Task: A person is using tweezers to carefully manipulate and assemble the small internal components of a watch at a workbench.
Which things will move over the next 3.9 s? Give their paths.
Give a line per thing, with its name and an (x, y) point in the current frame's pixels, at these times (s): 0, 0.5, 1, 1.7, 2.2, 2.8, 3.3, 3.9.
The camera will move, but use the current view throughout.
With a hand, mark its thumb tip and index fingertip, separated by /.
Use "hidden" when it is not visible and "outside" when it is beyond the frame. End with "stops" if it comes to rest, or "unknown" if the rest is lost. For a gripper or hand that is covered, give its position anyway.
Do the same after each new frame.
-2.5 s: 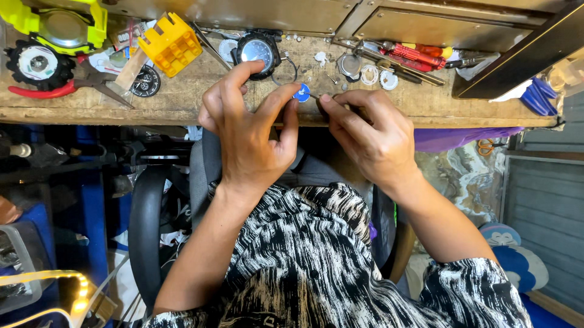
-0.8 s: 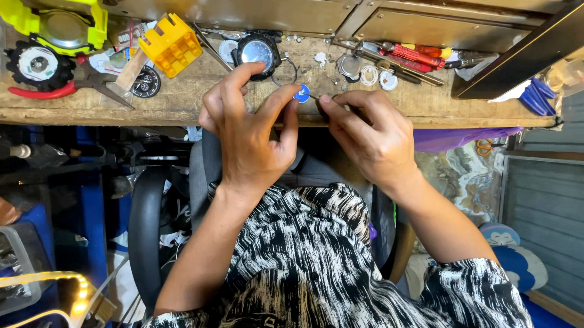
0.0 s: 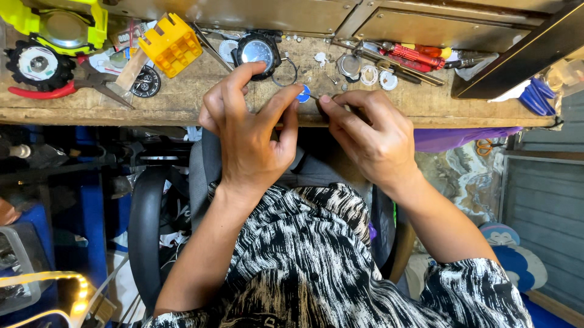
metal tweezers: (339, 104) (338, 104) (338, 104) (339, 103) (342, 106) (335, 110) (334, 108) (405, 99)
left hand: (291, 101)/(300, 90) (291, 100)/(299, 89) (290, 100)/(304, 96) (295, 101)/(303, 83) (301, 105)/(304, 87) (301, 102)/(301, 89) (303, 101)/(303, 87) (310, 103)/(308, 84)
right hand: (333, 109)/(326, 98) (332, 110)/(326, 97) (333, 109)/(327, 98) (334, 110)/(326, 96) (341, 111)/(336, 98) (326, 115)/(319, 98) (326, 116)/(318, 99) (403, 102)/(397, 94)

